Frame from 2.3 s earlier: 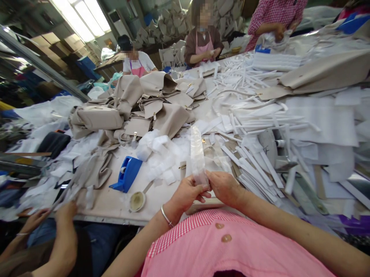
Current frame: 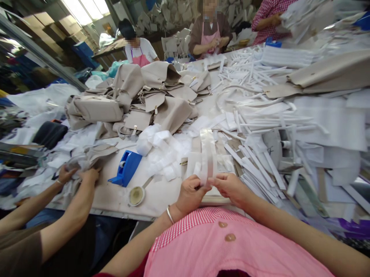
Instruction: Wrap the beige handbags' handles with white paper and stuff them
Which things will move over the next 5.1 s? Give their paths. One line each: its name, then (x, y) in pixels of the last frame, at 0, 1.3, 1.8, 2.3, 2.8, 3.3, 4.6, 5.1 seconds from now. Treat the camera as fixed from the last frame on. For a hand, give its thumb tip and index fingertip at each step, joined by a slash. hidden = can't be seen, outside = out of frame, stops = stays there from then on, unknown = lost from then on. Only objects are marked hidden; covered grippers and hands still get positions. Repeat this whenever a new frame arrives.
beige bag strap in translucent white wrapping: (208, 160) (201, 162) (207, 163) (201, 164) (204, 167) (201, 164) (199, 161) (199, 161)
left hand: (211, 187)/(207, 190) (206, 180)/(202, 184) (210, 184)/(204, 192) (206, 177)/(202, 181) (209, 184)/(204, 187) (205, 174)/(200, 177) (192, 156)/(194, 152) (193, 153)/(194, 152)
right hand: (208, 180)/(214, 188) (209, 187)/(214, 193) (208, 174)/(215, 181) (208, 185)/(212, 190) (206, 178)/(212, 184) (206, 170)/(210, 177) (201, 159)/(206, 161) (200, 156)/(207, 160)

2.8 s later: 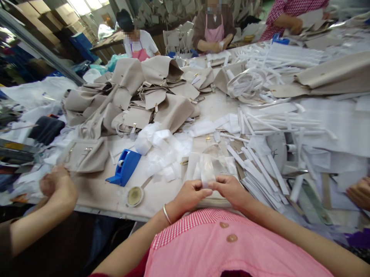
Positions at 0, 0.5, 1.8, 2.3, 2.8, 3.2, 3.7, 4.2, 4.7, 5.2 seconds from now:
beige bag strap in translucent white wrapping: (207, 171) (203, 167) (200, 163) (201, 163) (202, 164) (208, 168) (206, 169) (203, 167) (203, 165) (203, 170)
left hand: (212, 190)/(206, 193) (208, 178)/(202, 182) (193, 157)/(195, 154) (195, 154)/(195, 153) (195, 173)/(190, 180) (205, 175)/(202, 179) (204, 176)/(204, 176) (203, 173)/(203, 177) (205, 171)/(203, 177) (205, 175)/(202, 180)
right hand: (209, 183)/(215, 190) (208, 174)/(213, 181) (203, 161)/(209, 164) (203, 158)/(209, 162) (205, 158)/(212, 162) (205, 168)/(208, 170) (203, 169)/(207, 172) (203, 164)/(208, 171) (204, 167)/(209, 175) (206, 168)/(199, 166)

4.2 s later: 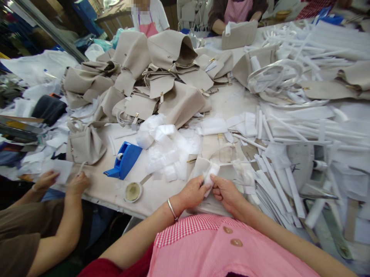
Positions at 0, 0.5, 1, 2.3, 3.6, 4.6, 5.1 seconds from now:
beige bag strap in translucent white wrapping: (210, 177) (211, 175) (210, 180) (215, 179) (209, 187) (205, 187) (202, 188)
flat tan strip: hidden hidden hidden hidden hidden (242, 231) (230, 216)
left hand: (210, 185)/(209, 189) (212, 184)/(209, 190) (211, 187)/(208, 191) (214, 186)/(209, 191) (210, 194)/(205, 200) (208, 197)/(204, 202) (205, 195)/(201, 188)
right hand: (211, 175)/(215, 183) (212, 178)/(216, 188) (213, 179)/(206, 175) (284, 168)/(278, 168) (263, 158)/(261, 159) (241, 224)/(237, 218) (231, 215)/(220, 211)

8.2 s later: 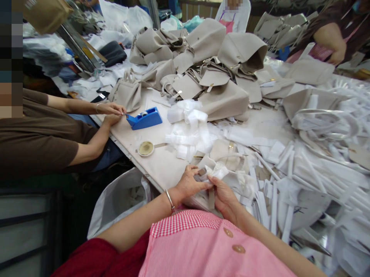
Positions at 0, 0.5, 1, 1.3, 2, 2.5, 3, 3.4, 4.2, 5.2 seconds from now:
beige bag strap in translucent white wrapping: (215, 174) (215, 174) (215, 175) (214, 174) (211, 182) (210, 180) (209, 180) (208, 183) stops
flat tan strip: (212, 197) (220, 198) (220, 193) (220, 197) (217, 200) (217, 200) hidden hidden hidden hidden
left hand: (211, 187)/(204, 175) (213, 185)/(208, 186) (213, 188)/(207, 183) (211, 183)/(210, 180) (211, 187)/(207, 190) (210, 183)/(206, 189) (209, 183)/(205, 190) (211, 189)/(211, 191) (212, 190)/(211, 189) (211, 191)/(205, 193)
right hand: (208, 177)/(207, 175) (215, 177)/(213, 180) (216, 176)/(216, 184) (217, 184)/(219, 181) (215, 180)/(208, 177) (224, 187)/(213, 177) (218, 195)/(210, 194) (211, 185)/(211, 191) (210, 181)/(208, 187) (209, 178)/(205, 180)

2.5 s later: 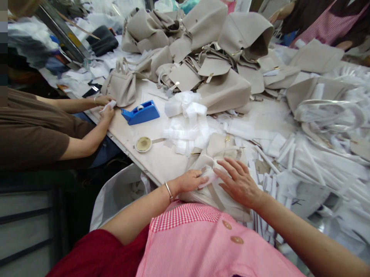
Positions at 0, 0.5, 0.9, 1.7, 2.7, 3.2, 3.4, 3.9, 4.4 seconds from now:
left hand: (210, 179)/(205, 185) (208, 179)/(204, 185) (210, 185)/(210, 186) stops
right hand: (223, 182)/(212, 172) (217, 191)/(209, 190) (210, 182)/(210, 187) (209, 178)/(207, 183) (208, 174)/(204, 176) (205, 175)/(208, 177) (207, 176)/(208, 179) stops

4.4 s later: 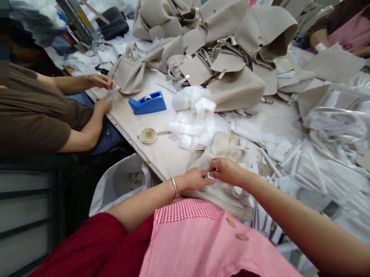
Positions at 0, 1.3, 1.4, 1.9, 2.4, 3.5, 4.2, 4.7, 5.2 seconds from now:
right hand: (212, 173)/(211, 175) (214, 180)/(214, 180) (214, 180)/(214, 180) (212, 183)/(213, 184) (212, 184)/(209, 174) (209, 176)/(207, 178) (211, 175)/(212, 179) (211, 177)/(210, 177) (210, 180)/(208, 178)

